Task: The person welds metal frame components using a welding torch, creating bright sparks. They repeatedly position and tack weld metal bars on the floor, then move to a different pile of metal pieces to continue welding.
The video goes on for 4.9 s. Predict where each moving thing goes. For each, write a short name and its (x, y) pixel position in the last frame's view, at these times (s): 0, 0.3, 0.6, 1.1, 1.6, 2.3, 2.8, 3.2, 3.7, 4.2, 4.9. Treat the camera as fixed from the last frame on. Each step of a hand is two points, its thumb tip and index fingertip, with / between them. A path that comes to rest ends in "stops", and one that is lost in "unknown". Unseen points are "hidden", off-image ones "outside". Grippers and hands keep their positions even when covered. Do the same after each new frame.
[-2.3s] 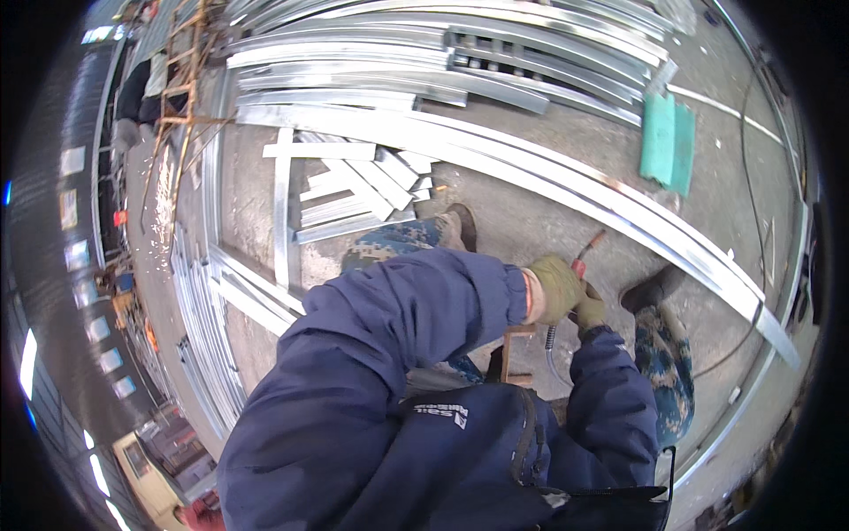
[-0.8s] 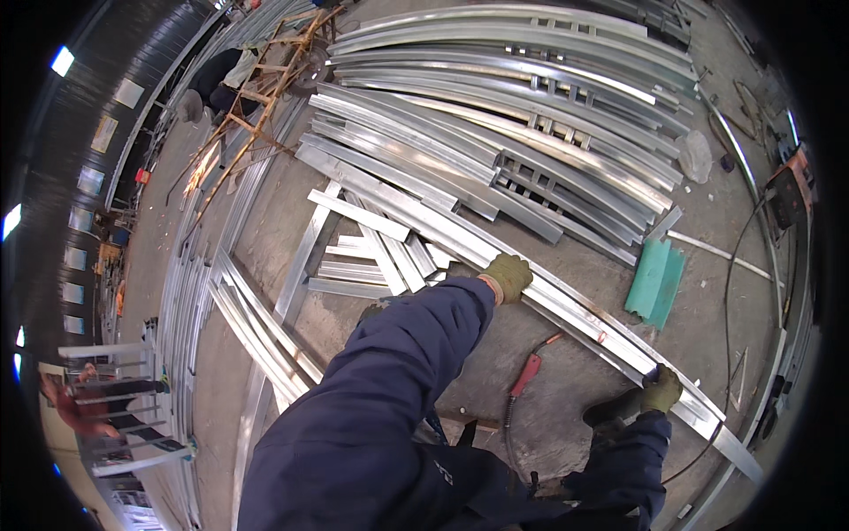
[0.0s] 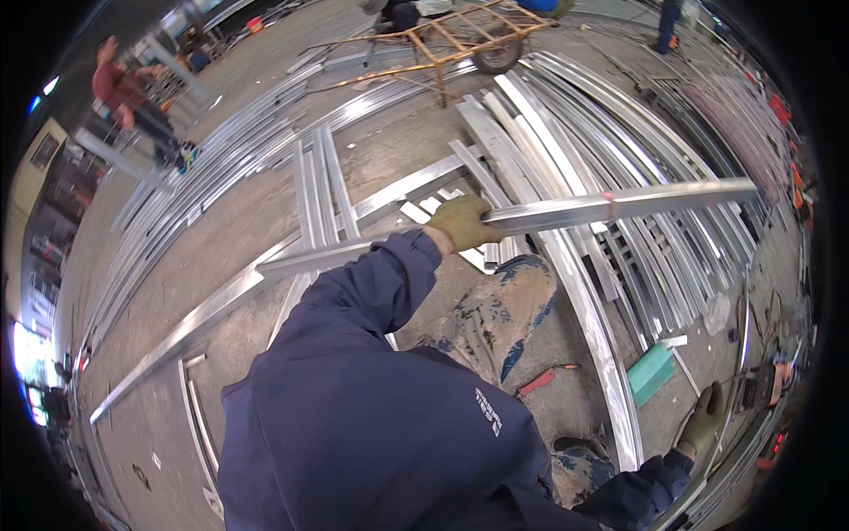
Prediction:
long metal bar with weld seam: (544, 215) (426, 223) (349, 254) (325, 255) (322, 230) (324, 228) (347, 226) stops
left hand: (501, 239)/(486, 220) (400, 268)/(382, 262) (355, 294)/(340, 300) (343, 309)/(332, 319) (337, 287)/(323, 296) (354, 268)/(345, 279) (358, 279)/(355, 283) (390, 297)/(387, 298) (414, 305)/(410, 306) (419, 309)/(415, 309) (422, 320)/(418, 321)
right hand: (710, 390)/(715, 384) (690, 388)/(693, 384) (683, 379)/(686, 375) (669, 385)/(673, 382) (653, 389)/(657, 384) (651, 404)/(653, 402) (642, 402)/(646, 400) (636, 412)/(637, 409) (636, 420)/(636, 419) (631, 424)/(630, 423) (631, 425)/(631, 425)

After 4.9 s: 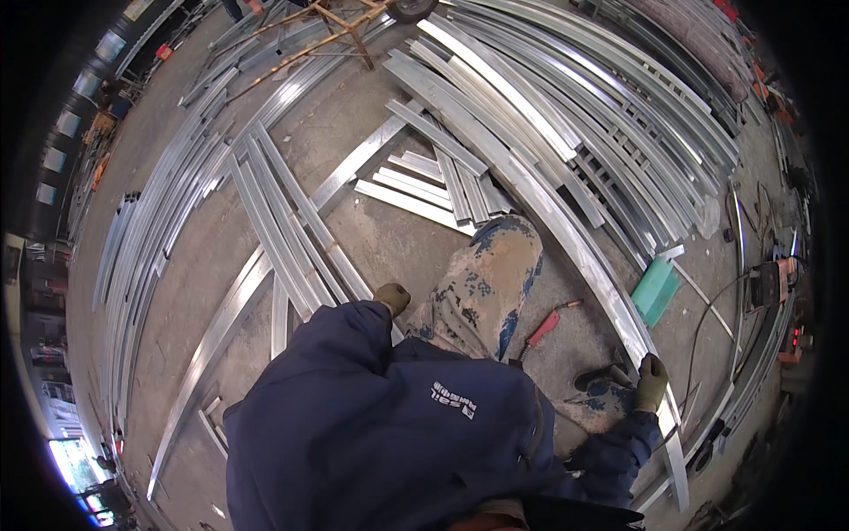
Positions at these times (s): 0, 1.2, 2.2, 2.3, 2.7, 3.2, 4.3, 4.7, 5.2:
long galvanized metal bar: hidden (509, 96) (500, 97) (502, 98) (491, 91) (530, 107) (574, 234) (566, 218) (552, 217)
left hand: (407, 297)/(404, 298) (478, 226)/(461, 215) (553, 153)/(537, 160) (555, 152)/(537, 158) (556, 153)/(539, 157) (575, 171)/(575, 175) (569, 195)/(548, 209) (578, 202)/(553, 216) (548, 200)/(538, 206)
right hand: (647, 357)/(647, 355) (628, 365)/(630, 367) (616, 352)/(614, 352) (616, 352)/(614, 351) (606, 346)/(604, 344) (608, 286)/(622, 272) (611, 328)/(614, 315) (634, 349)/(632, 335) (633, 322)/(622, 311)

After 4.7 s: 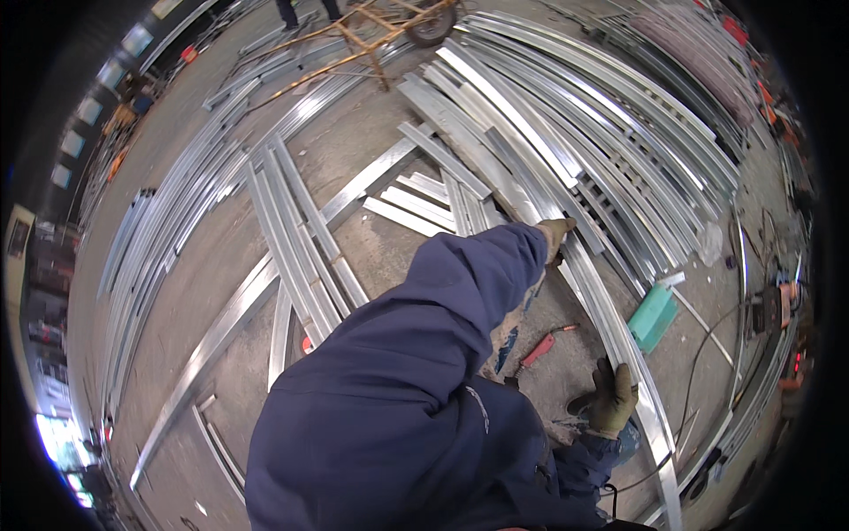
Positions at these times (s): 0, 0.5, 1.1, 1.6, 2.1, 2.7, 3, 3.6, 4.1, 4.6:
long galvanized metal bar: (560, 239) (549, 239) (529, 218) (525, 211) (520, 204) stops
short galvanized metal bar: (458, 206) (458, 206) (458, 206) (458, 206) (458, 206) (449, 204) (439, 218) (472, 188) (617, 334) (613, 362)
left hand: (575, 225)/(552, 239) (546, 223)/(538, 230) (536, 207)/(526, 204) (526, 186)/(520, 181) (461, 248)/(436, 247) (462, 246)/(455, 247) (438, 273)/(435, 274) (433, 267)/(431, 253) (566, 342)/(563, 331) (571, 333)/(566, 322)
right hand: (624, 368)/(624, 355) (625, 342)/(615, 332) (588, 315)/(576, 320) (582, 309)/(581, 308) (592, 338)/(587, 337) (545, 361)/(543, 363) (548, 351)/(546, 351) (570, 329)/(576, 320) (590, 340)/(617, 301) (580, 370)/(601, 341)

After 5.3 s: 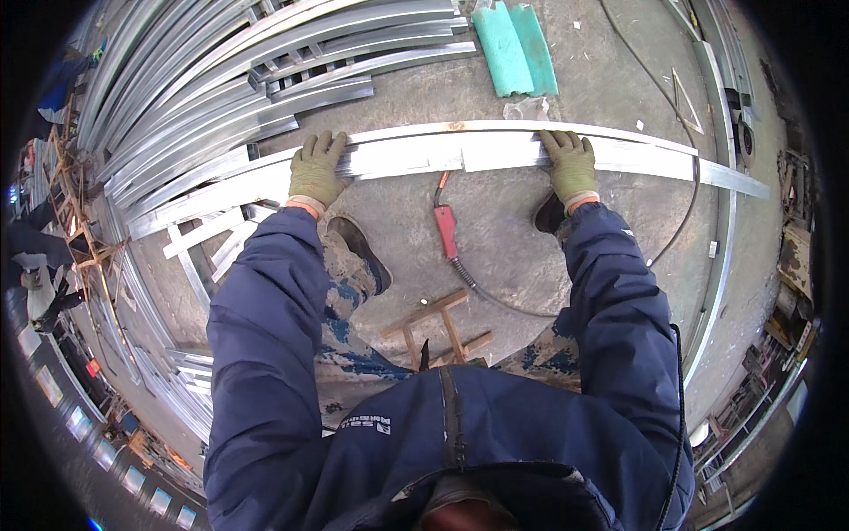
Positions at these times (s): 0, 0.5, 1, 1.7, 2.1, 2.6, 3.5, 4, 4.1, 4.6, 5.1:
red-handled welding torch: (446, 230) (446, 230) (446, 230) (446, 230) (446, 230) (446, 230) (446, 230) (446, 230) (446, 230) (446, 230) (455, 208)
long galvanized metal bar: (308, 170) (315, 161) (332, 157) (327, 161) (326, 161) (318, 169) (327, 162) (323, 164) (322, 165) (300, 160) (300, 160)
left hand: (346, 181)/(343, 133) (354, 172)/(357, 136) (394, 167)/(394, 130) (396, 167)/(384, 121) (395, 166)/(383, 121) (386, 168)/(375, 124) (398, 168)/(385, 122) (396, 168)/(383, 122) (398, 166)/(386, 123) (419, 205)/(415, 177) (465, 260)/(460, 218)
right hand: (552, 160)/(542, 130) (551, 159)/(551, 125) (526, 128)/(539, 112) (514, 122)/(523, 108) (470, 138)/(483, 113) (468, 133)/(476, 112) (493, 130)/(504, 111) (493, 128)/(503, 111) (498, 127)/(507, 111) (462, 219)/(478, 220) (457, 249)/(472, 244)

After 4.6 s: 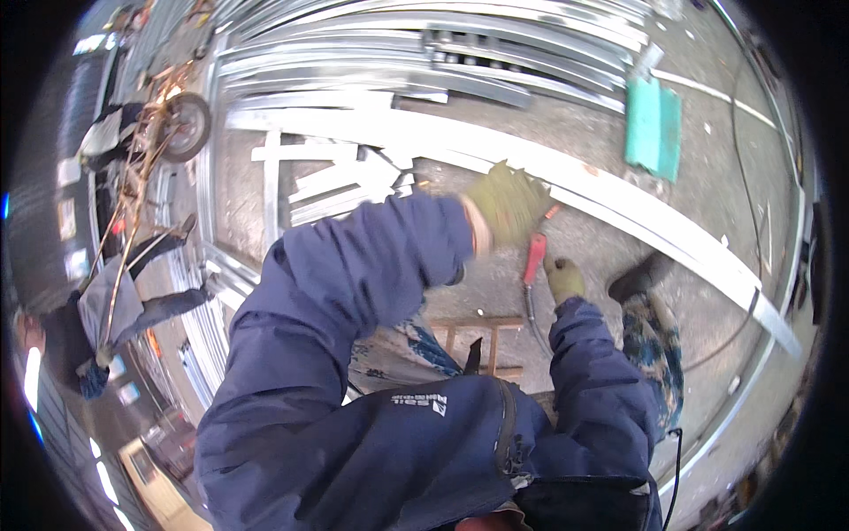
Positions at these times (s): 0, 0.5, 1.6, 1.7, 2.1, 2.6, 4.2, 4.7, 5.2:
red-handled welding torch: (535, 258) (537, 242) (668, 356) (684, 364) (636, 292) (610, 275) (604, 261) (602, 261) (611, 246)
left hand: (530, 225)/(535, 198) (558, 287)/(566, 250) (564, 198)/(558, 162) (558, 195)/(553, 162) (596, 253)/(595, 214) (581, 290)/(586, 249) (582, 278)/(584, 256) (580, 279)/(582, 248) (588, 275)/(591, 233)
right hand: (546, 255)/(556, 262) (524, 281)/(538, 283) (649, 319)/(658, 281) (668, 324)/(674, 281) (622, 276)/(611, 261) (595, 281)/(591, 272) (591, 268)/(581, 273) (588, 269)/(581, 269) (599, 253)/(589, 249)

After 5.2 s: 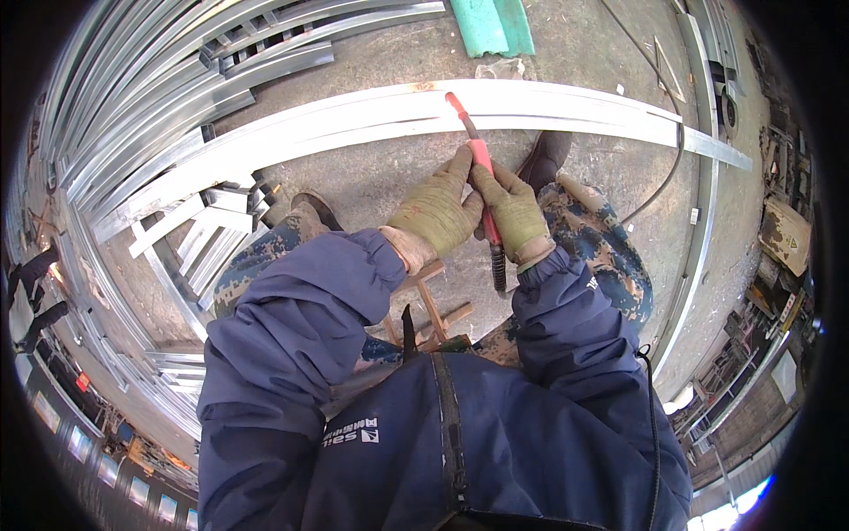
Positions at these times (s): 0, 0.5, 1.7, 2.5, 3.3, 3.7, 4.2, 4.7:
red-handled welding torch: (482, 162) (479, 158) (479, 159) (523, 166) (523, 185) (523, 182) (512, 181) (496, 186)
short galvanized metal bar: (560, 104) (560, 104) (560, 104) (572, 110) (567, 124) (565, 117) (563, 112) (558, 107)
left hand: (478, 197)/(463, 149) (476, 194)/(460, 150) (476, 192)/(460, 149) (417, 149)/(404, 99) (377, 139)/(390, 106) (386, 129)/(386, 107) (387, 130)/(392, 91) (402, 135)/(388, 95)
right hand: (479, 169)/(469, 168) (475, 165)/(465, 167) (475, 166)/(464, 170) (517, 179)/(511, 163) (518, 204)/(516, 179) (518, 201)/(515, 176) (508, 200)/(505, 179) (492, 195)/(488, 185)

